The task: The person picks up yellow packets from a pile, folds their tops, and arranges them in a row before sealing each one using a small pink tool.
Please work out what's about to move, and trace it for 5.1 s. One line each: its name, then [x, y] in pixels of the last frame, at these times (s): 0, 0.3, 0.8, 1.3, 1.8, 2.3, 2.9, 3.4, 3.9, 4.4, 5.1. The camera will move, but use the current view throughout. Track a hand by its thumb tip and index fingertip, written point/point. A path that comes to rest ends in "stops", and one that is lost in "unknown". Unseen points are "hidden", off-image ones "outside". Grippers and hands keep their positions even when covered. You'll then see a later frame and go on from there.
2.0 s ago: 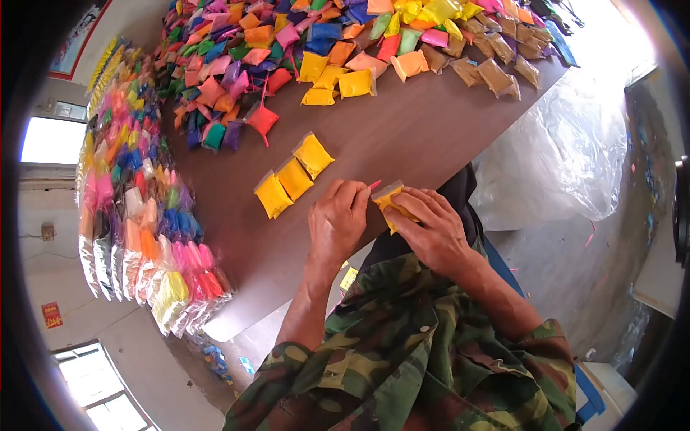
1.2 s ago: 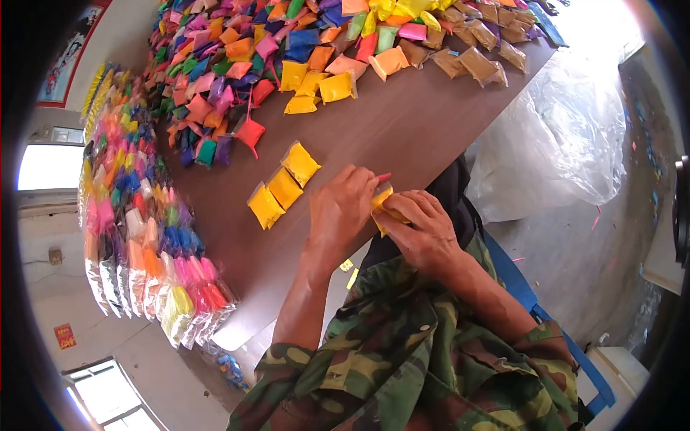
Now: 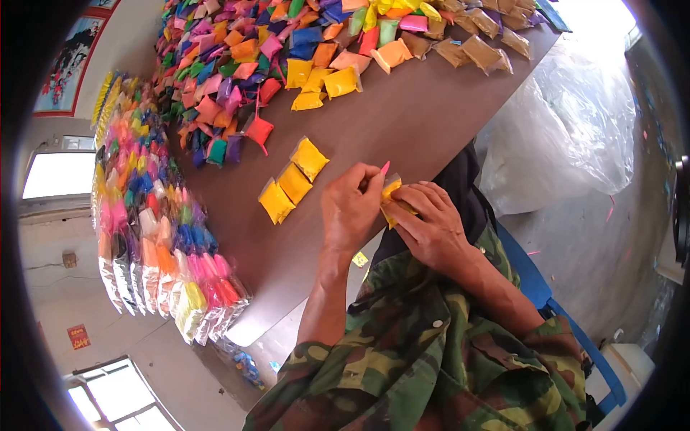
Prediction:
small pink tool: [384, 169] [373, 197] [381, 204] [361, 199] [356, 209] [369, 211] [362, 208] [361, 210] [361, 200] [380, 195] [349, 187]
yellow packet: [392, 200] [390, 200] [391, 200] [389, 202] [382, 203] [379, 200] [379, 199] [379, 199] [379, 193] [373, 194] [390, 188]
left hand: [376, 177]/[372, 173] [368, 204]/[363, 201] [374, 212]/[368, 210] [358, 209]/[355, 207] [355, 219]/[350, 218] [365, 220]/[360, 221] [359, 215]/[354, 218] [360, 221]/[354, 219] [366, 211]/[360, 210] [377, 208]/[374, 207] [349, 200]/[343, 201]
right hand: [398, 223]/[387, 204] [399, 224]/[390, 205] [396, 226]/[393, 208] [397, 233]/[390, 215] [397, 220]/[392, 208] [387, 217]/[390, 205] [386, 220]/[387, 206] [395, 218]/[392, 201] [393, 209]/[394, 200] [393, 197]/[399, 194] [407, 175]/[419, 182]

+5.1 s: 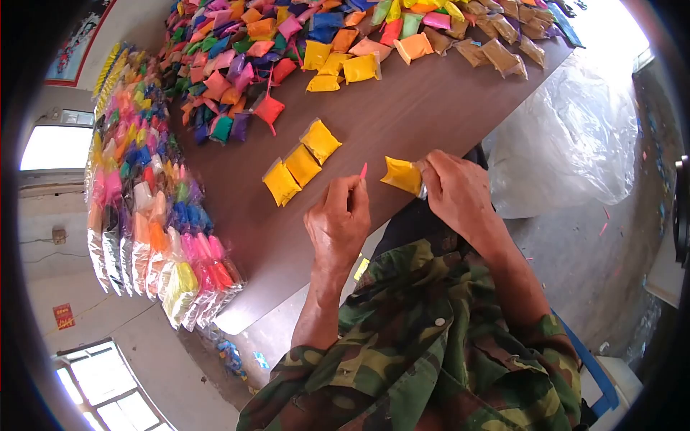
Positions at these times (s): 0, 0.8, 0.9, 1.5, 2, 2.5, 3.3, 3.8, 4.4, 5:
small pink tool: [363, 171] [356, 185] [357, 185] [355, 185] [353, 184] [352, 186] [315, 216] [311, 214] stops
yellow packet: [404, 176] [405, 168] [404, 167] [405, 164] [410, 159] [416, 157] [366, 170] [317, 178] [301, 166] [298, 164]
left hand: [361, 184]/[356, 184] [355, 194]/[350, 195] [356, 193]/[350, 194] [355, 194]/[348, 193] [351, 194]/[346, 194] [350, 196]/[346, 195] [315, 224]/[310, 226] [309, 222]/[306, 224] stops
right hand: [423, 164]/[433, 172] [394, 209]/[398, 166] [395, 204]/[396, 163] [404, 212]/[411, 168] [415, 193]/[410, 158] [438, 168]/[436, 143] [386, 178]/[379, 171] [310, 156]/[310, 156] [281, 148]/[284, 149] [279, 133]/[278, 130]

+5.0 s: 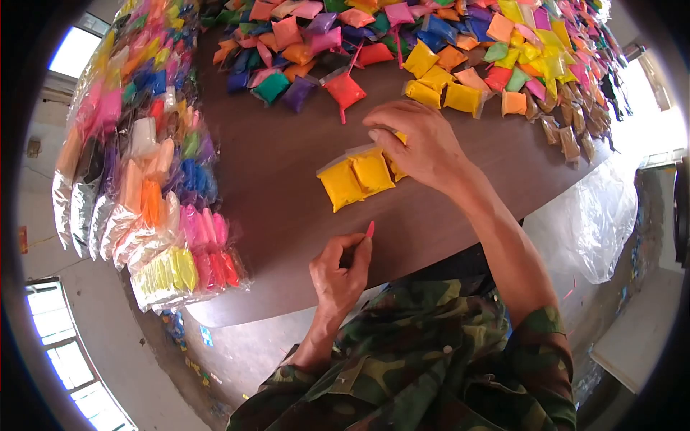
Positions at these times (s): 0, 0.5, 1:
yellow packet: [423, 95] [421, 93] [479, 183]
right hand: [374, 131]/[371, 125] [431, 109]/[432, 94] [484, 198]/[489, 182]

